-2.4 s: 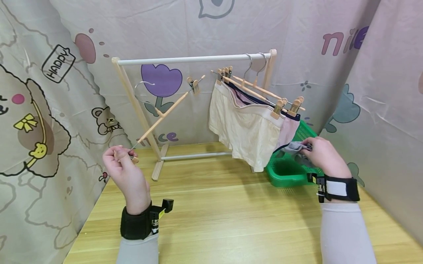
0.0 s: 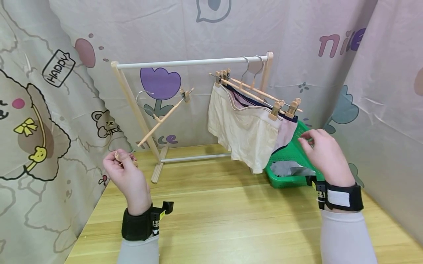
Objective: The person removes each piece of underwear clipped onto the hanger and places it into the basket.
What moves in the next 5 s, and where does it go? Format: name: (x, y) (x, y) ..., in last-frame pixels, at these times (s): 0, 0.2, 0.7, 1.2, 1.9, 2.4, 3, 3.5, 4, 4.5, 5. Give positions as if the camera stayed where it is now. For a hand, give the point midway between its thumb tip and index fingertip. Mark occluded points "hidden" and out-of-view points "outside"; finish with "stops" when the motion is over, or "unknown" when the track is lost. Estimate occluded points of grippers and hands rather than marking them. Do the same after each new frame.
wooden clip hanger: (162, 121) (161, 122) (164, 124) (165, 124) (152, 112) (146, 97) (139, 88) (137, 86) (135, 87) (135, 93) (136, 96)
left hand: (118, 151) (118, 152) (121, 150) (125, 149) (110, 134) (99, 116) (93, 103) (91, 97) (90, 97) (91, 100) (95, 105)

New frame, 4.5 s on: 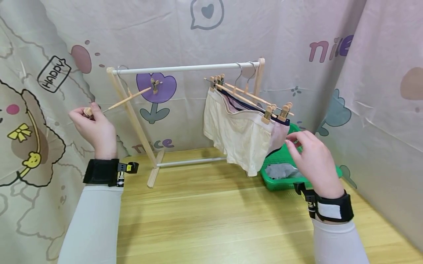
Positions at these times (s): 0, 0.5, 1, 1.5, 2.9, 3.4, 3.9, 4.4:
left hand: (87, 105) (91, 110) (90, 108) (79, 102) (162, 94) (194, 96) (237, 109) (265, 111)

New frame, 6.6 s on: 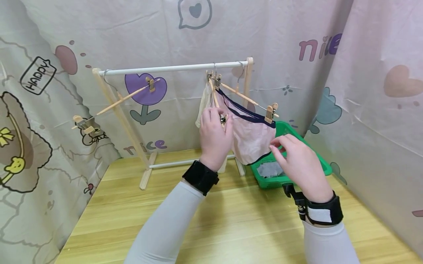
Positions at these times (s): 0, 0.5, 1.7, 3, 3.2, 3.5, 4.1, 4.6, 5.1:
wooden clip hanger: (214, 95) (211, 96) (205, 93) (187, 87) (185, 88) (181, 91) (173, 102) (161, 108) (153, 116)
cream underwear: (203, 109) (209, 108) (207, 133) (194, 129) (192, 129) (190, 132) (182, 139) (172, 144) (164, 152)
left hand: (229, 113) (216, 115) (198, 113) (178, 113) (175, 116) (171, 121) (163, 130) (149, 144) (140, 155)

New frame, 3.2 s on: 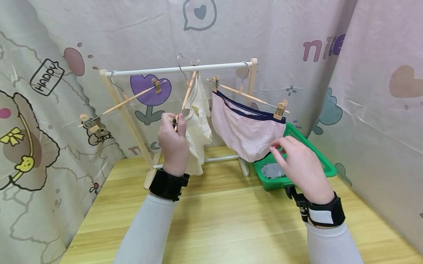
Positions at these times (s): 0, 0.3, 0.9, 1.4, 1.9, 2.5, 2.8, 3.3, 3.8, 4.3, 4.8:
wooden clip hanger: (189, 89) (186, 92) (178, 102) (166, 108) (158, 116) (155, 119) (153, 119) (162, 119) (170, 121) (184, 125) (198, 131)
cream underwear: (197, 129) (195, 132) (188, 138) (177, 144) (170, 151) (167, 153) (167, 153) (176, 153) (181, 154) (192, 159) (203, 165)
left hand: (180, 117) (176, 122) (168, 130) (154, 144) (145, 155) (140, 159) (135, 161) (135, 163) (138, 166) (146, 167) (154, 168)

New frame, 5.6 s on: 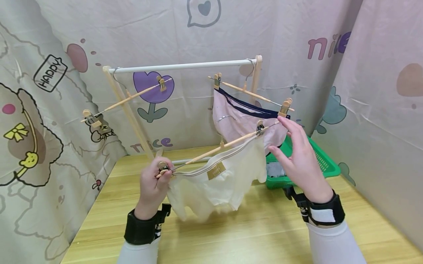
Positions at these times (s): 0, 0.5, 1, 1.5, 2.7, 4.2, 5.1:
wooden clip hanger: (221, 147) (231, 156) (234, 158) (232, 159) (228, 160) (221, 167) (216, 170)
cream underwear: (219, 180) (224, 188) (226, 190) (226, 191) (231, 187) (235, 191) (235, 193)
left hand: (172, 172) (181, 175) (181, 176) (181, 176) (184, 173) (215, 174) (222, 174)
right hand: (278, 131) (275, 136) (276, 142) (276, 144) (273, 149) (258, 156) (249, 162)

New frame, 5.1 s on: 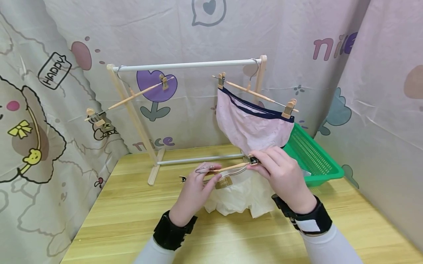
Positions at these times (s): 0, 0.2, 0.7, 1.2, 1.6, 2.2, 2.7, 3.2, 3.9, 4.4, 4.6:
cream underwear: (238, 193) (238, 193) (236, 193) (238, 192) (236, 191) (237, 189) (237, 189) (233, 210) stops
right hand: (253, 162) (252, 163) (250, 164) (248, 163) (248, 164) (248, 165) (248, 165) (249, 164) (245, 161) (222, 190) (219, 188)

